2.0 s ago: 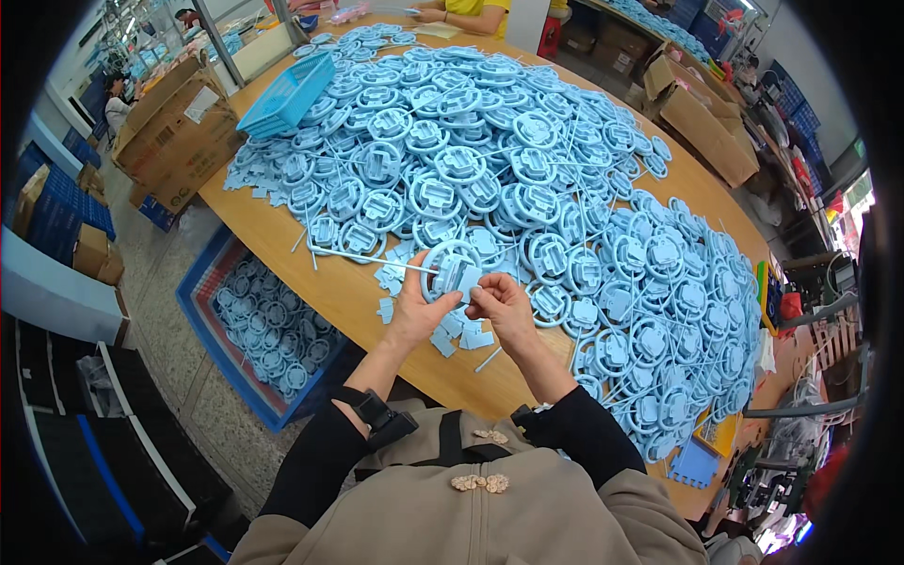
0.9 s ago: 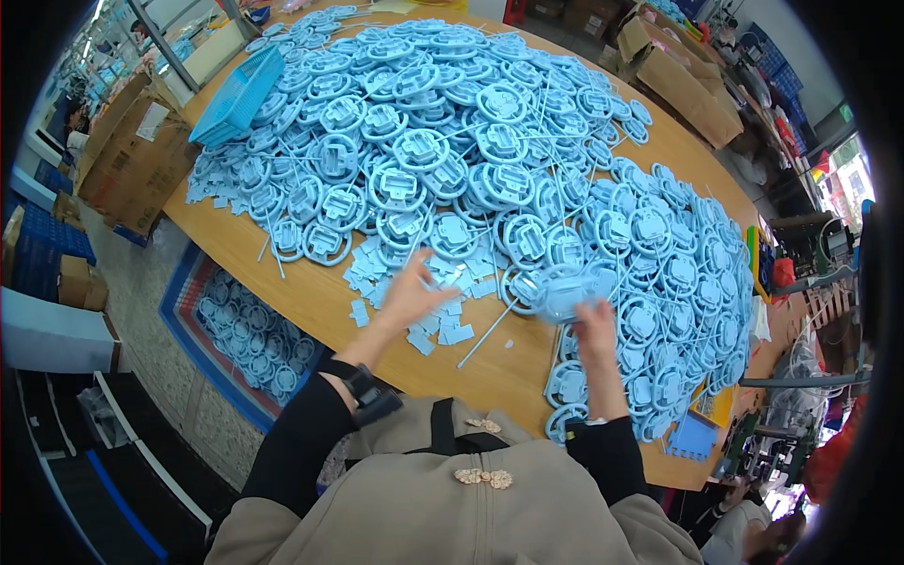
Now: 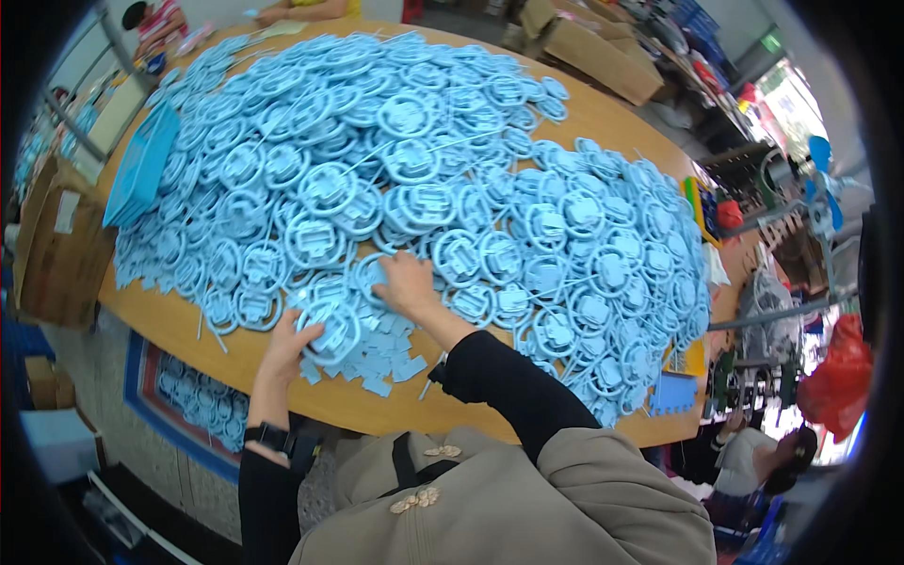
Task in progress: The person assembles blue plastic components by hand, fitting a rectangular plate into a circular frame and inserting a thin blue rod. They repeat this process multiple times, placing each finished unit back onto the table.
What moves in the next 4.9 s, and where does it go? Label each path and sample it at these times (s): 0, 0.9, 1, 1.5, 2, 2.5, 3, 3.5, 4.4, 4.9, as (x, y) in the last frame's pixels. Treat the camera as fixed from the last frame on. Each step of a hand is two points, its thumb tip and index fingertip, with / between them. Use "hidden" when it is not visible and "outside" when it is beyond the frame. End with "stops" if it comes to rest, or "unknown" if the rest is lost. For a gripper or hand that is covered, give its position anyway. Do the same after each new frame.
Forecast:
blue circular frame with rod: (329, 331) (336, 388) (341, 383) (314, 345) (313, 310) (356, 324) (591, 246) hidden hidden hidden
blue circular frame with rod: (316, 239) (316, 239) (316, 239) (316, 239) (316, 239) (316, 239) (316, 239) (310, 266) (299, 346) (356, 344)
small blue rectangular plate: hidden hidden hidden (382, 281) (330, 310) (360, 333) (593, 250) hidden hidden hidden
small blue rectangular plate: hidden hidden hidden hidden hidden hidden hidden (395, 308) (344, 321) (374, 332)
left hand: (321, 326)/(313, 311) (322, 386)/(317, 367) (329, 385)/(321, 367) (308, 353)/(297, 331) (321, 327)/(297, 307) (371, 353)/(337, 322) (336, 286)/(301, 263) (319, 259)/(311, 255) (332, 341)/(303, 325) (374, 350)/(347, 319)
right hand: (378, 286)/(390, 263) (567, 245)/(574, 224) (463, 285)/(460, 264) (387, 293)/(388, 278) (337, 315)/(345, 314) (377, 325)/(375, 312) (594, 264)/(589, 256) (397, 320)/(394, 304) (351, 325)/(358, 323) (389, 333)/(387, 313)

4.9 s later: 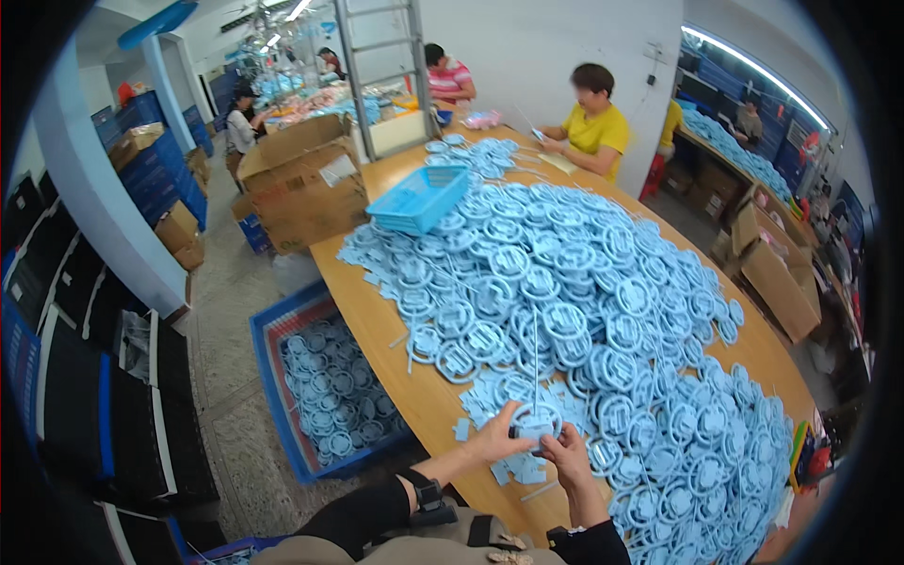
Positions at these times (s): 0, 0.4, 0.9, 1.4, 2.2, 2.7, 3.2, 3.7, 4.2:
blue circular frame with rod: (537, 424) (635, 456) hidden hidden hidden hidden hidden hidden hidden
small blue rectangular plate: (535, 429) (631, 460) hidden hidden hidden hidden hidden hidden hidden
left hand: (531, 440)/(526, 409) (549, 467)/(553, 423) (539, 433)/(552, 404) unknown
right hand: (544, 437)/(549, 424) (639, 464)/(642, 462) (697, 462)/(699, 452) unknown

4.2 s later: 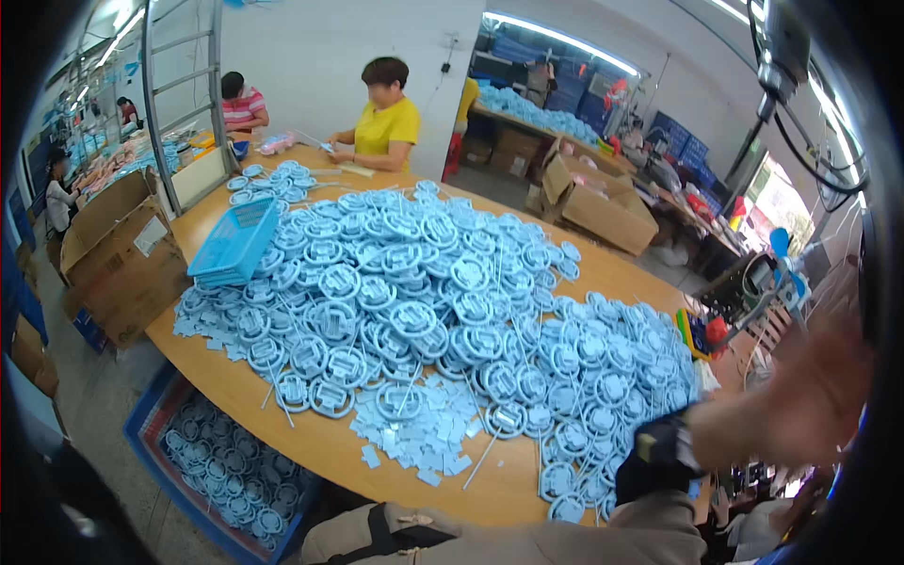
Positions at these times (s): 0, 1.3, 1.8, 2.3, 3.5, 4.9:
blue circular frame with rod: (400, 401) (403, 405) (399, 407) (411, 445) (404, 441) (526, 449)
blue circular frame with rod: hidden hidden (531, 341) (484, 337) hidden hidden
small blue rectangular plate: hidden hidden hidden hidden (466, 444) (526, 454)
left hand: (249, 386)/(230, 351) (407, 408)/(374, 384) (398, 403)/(379, 399) (398, 439)/(403, 435) (391, 442)/(393, 425) (527, 458)/(513, 440)
right hand: (761, 327)/(765, 294) (542, 362)/(550, 344) (524, 357)/(539, 325) (476, 349)/(499, 328) (472, 445)/(471, 440) (536, 455)/(534, 445)

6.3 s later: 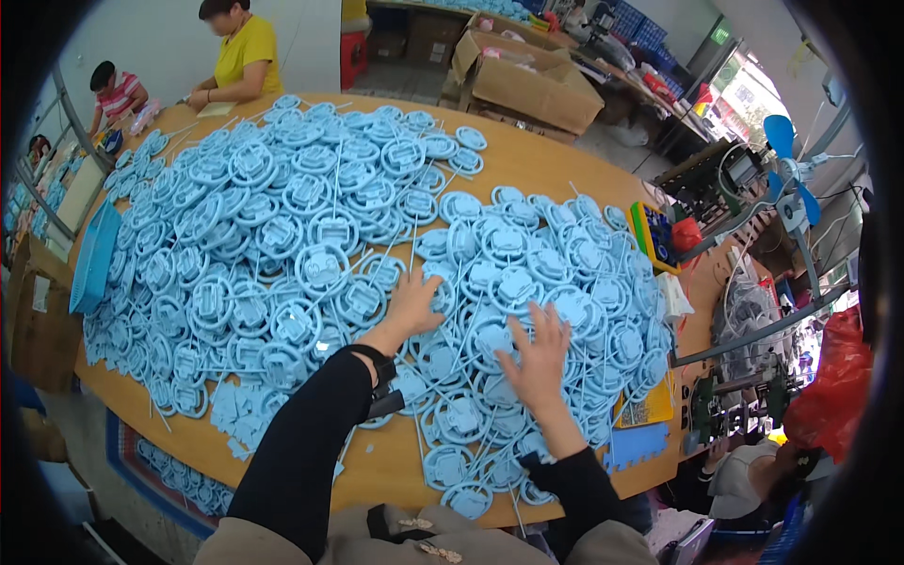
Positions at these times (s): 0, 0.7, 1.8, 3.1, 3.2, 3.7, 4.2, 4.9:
blue circular frame with rod: (435, 288) (286, 312) (280, 488) (374, 437) (390, 423) hidden hidden hidden
blue circular frame with rod: hidden (323, 420) (323, 420) (323, 420) (323, 420) (319, 418) (259, 462) (303, 451)
small blue rectangular plate: hidden hidden (330, 452) (376, 442) (393, 428) hidden hidden hidden
left hand: (438, 318)/(439, 278) (280, 317)/(274, 296) (280, 499)/(268, 475) (370, 468)/(353, 444) (367, 466)/(346, 445) (323, 431)/(304, 430) (248, 463)/(248, 455) (303, 456)/(291, 441)
right hand: (500, 361)/(512, 329) (566, 286)/(581, 255) (344, 458)/(340, 448) (391, 442)/(395, 426) (410, 431)/(414, 416) (351, 453)/(350, 444) (327, 461)/(323, 454) (321, 452)/(319, 433)

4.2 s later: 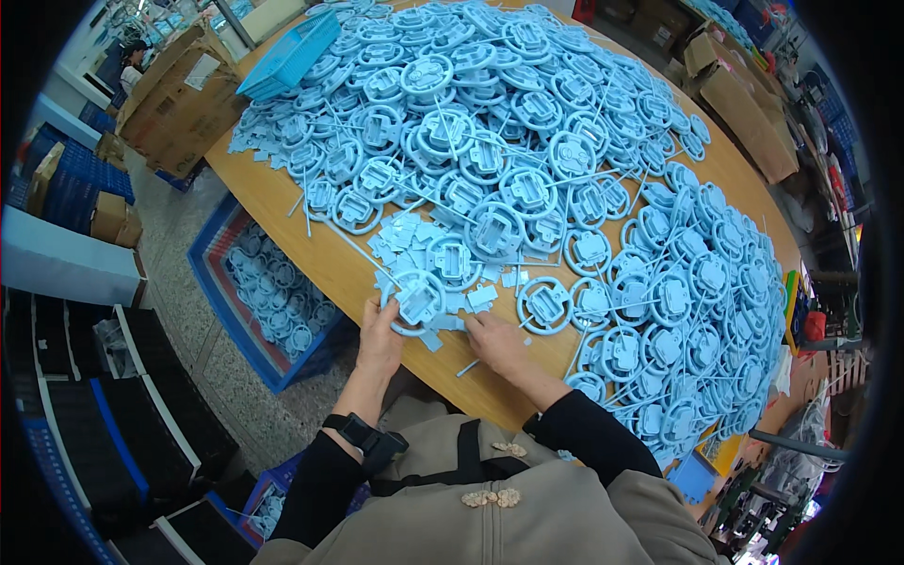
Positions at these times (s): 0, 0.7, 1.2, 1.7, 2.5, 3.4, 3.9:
blue circular frame with rod: (415, 301) (474, 309) (511, 315) hidden hidden hidden hidden
blue circular frame with rod: (452, 261) (452, 261) (452, 261) (438, 249) (398, 245) (462, 255) (526, 286)
small blue rectangular plate: (456, 323) (476, 317) (510, 318) hidden hidden hidden hidden
small blue rectangular plate: hidden hidden hidden hidden (485, 292) (472, 266) (525, 294)
left hand: (395, 299)/(395, 292) (468, 315)/(457, 296) (511, 324)/(497, 299) (458, 263)/(439, 218) (393, 241)/(387, 229) (460, 276)/(440, 245) (524, 307)/(508, 270)
right hand: (471, 334)/(472, 325) (487, 319)/(490, 301) (525, 321)/(525, 316) (551, 308)/(551, 293) (490, 299)/(495, 285) (484, 273)/(495, 259) (544, 299)/(545, 290)

